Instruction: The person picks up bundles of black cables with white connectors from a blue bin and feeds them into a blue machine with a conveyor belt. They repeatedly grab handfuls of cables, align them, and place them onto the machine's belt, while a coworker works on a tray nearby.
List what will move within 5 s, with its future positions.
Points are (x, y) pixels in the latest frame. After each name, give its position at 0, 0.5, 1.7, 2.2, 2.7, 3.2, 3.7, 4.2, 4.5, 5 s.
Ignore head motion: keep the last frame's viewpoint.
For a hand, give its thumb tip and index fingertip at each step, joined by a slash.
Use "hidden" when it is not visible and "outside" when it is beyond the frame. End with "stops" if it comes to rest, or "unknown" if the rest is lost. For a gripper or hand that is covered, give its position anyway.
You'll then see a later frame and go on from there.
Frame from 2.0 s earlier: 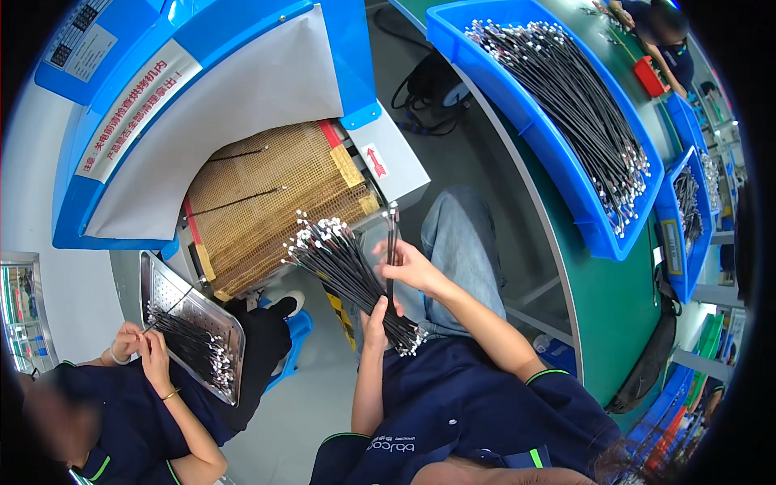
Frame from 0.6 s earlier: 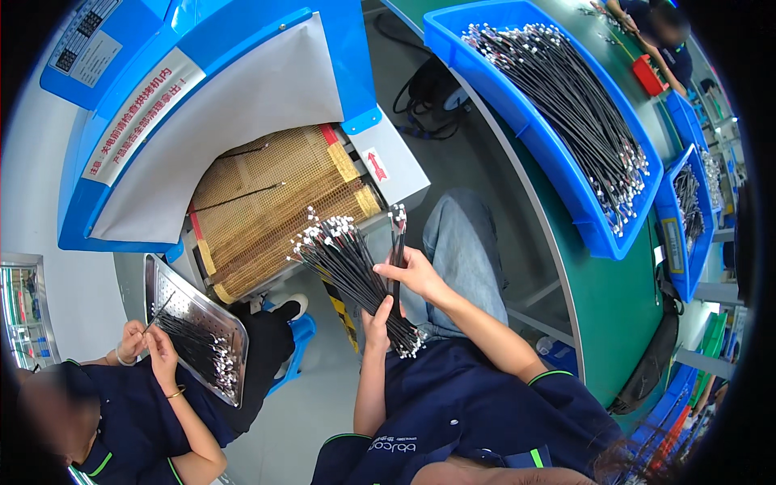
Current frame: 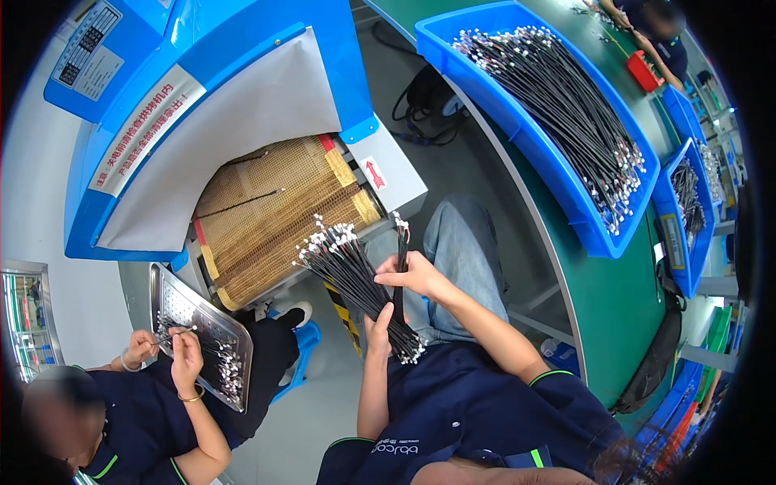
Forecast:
right hand: (380, 280)/(379, 273) (380, 283)/(392, 276) (389, 272)/(389, 264) (388, 277)/(395, 275) (391, 280)/(397, 274) (387, 278)/(395, 275) (386, 279)/(392, 272) (387, 280)/(395, 274) (388, 282)/(392, 266) (388, 279)/(394, 273)

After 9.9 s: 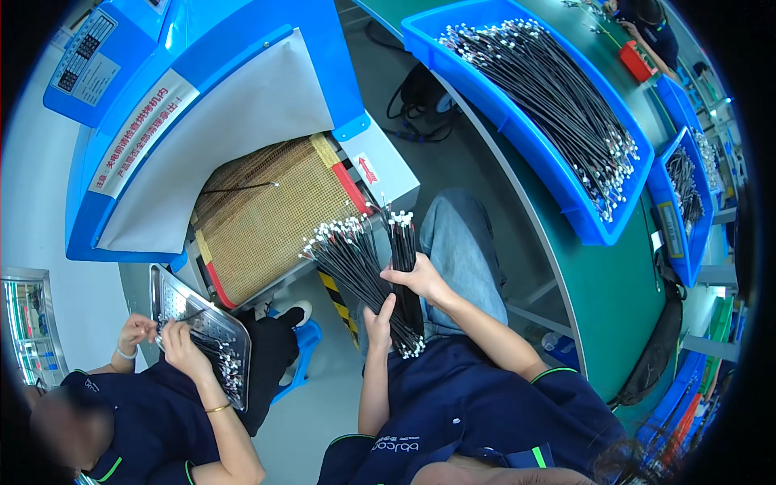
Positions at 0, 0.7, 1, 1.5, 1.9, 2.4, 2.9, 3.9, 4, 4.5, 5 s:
bundle of black cables with white connectors: (405, 268) (405, 269) (404, 268) (406, 269) (406, 268) (405, 269) (406, 269) (429, 276) (428, 276) (424, 274) (421, 273)
left hand: (392, 296)/(385, 285) (393, 296)/(384, 284) (393, 296)/(385, 284) (390, 296)/(383, 284) (391, 296)/(384, 286) (394, 296)/(385, 284) (393, 296)/(389, 288) (409, 298)/(401, 281) (410, 298)/(403, 282) (407, 297)/(403, 289) (405, 298)/(403, 292)
right hand: (385, 274)/(390, 270) (385, 273)/(388, 266) (388, 271)/(391, 263) (386, 276)/(389, 270) (388, 274)/(390, 267) (385, 276)/(393, 274) (389, 272)/(393, 268) (406, 278)/(412, 274) (406, 278)/(411, 272) (403, 275)/(406, 269) (403, 275)/(404, 271)

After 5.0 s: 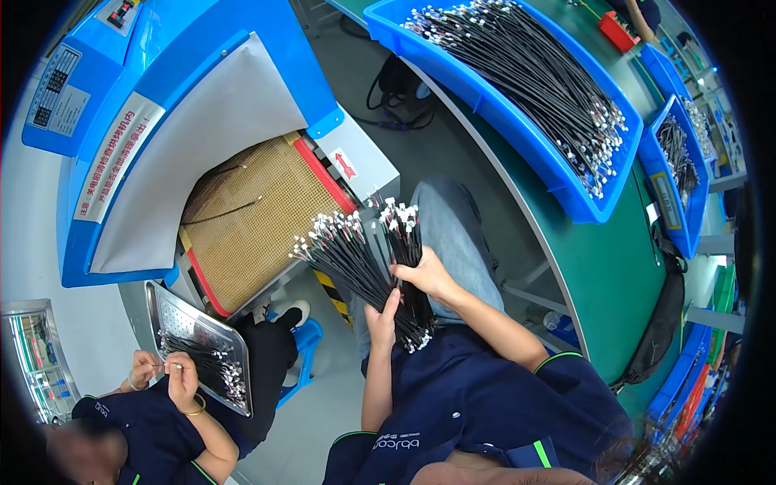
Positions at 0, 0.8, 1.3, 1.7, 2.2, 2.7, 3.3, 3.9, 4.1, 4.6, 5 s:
bundle of black cables with white connectors: (358, 274) (357, 272) (355, 274) (355, 274) (353, 258) (340, 264) (341, 261) stops
bundle of black cables with white connectors: (409, 264) (410, 262) (408, 264) (405, 265) (401, 252) (377, 251) (378, 251) (384, 249) stops
left hand: (395, 291)/(393, 285) (396, 289)/(392, 277) (395, 290)/(388, 280) (395, 288)/(387, 279) (386, 275)/(382, 265) (369, 274)/(365, 266) (370, 273)/(365, 264) (376, 271)/(372, 262) (376, 270)/(371, 259) (375, 273)/(371, 266) (373, 273)/(372, 267)
right hand: (390, 269)/(391, 264) (387, 269)/(392, 265) (388, 269)/(394, 264) (387, 271)/(390, 264) (383, 256)/(386, 255) (359, 258)/(365, 258) (359, 257)/(364, 254) (363, 253)/(369, 251) (363, 255)/(370, 252) (367, 253)/(373, 250) (369, 253)/(372, 252)

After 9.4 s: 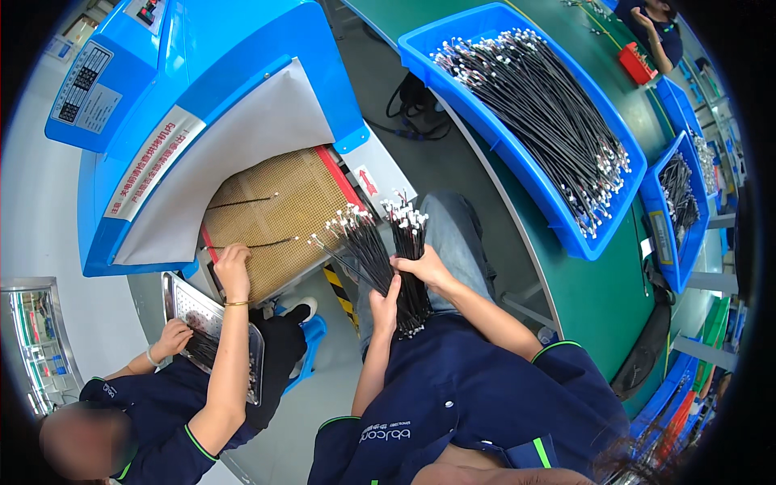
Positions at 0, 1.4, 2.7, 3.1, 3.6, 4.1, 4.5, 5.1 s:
bundle of black cables with white connectors: (371, 259) (373, 260) (370, 260) (371, 259) (373, 259) (375, 258) (378, 260) (351, 286)
left hand: (396, 276)/(393, 263) (400, 277)/(393, 262) (395, 277)/(393, 267) (394, 276)/(393, 267) (394, 277)/(393, 266) (396, 276)/(395, 265) (400, 275)/(400, 266) (366, 283)/(373, 283)

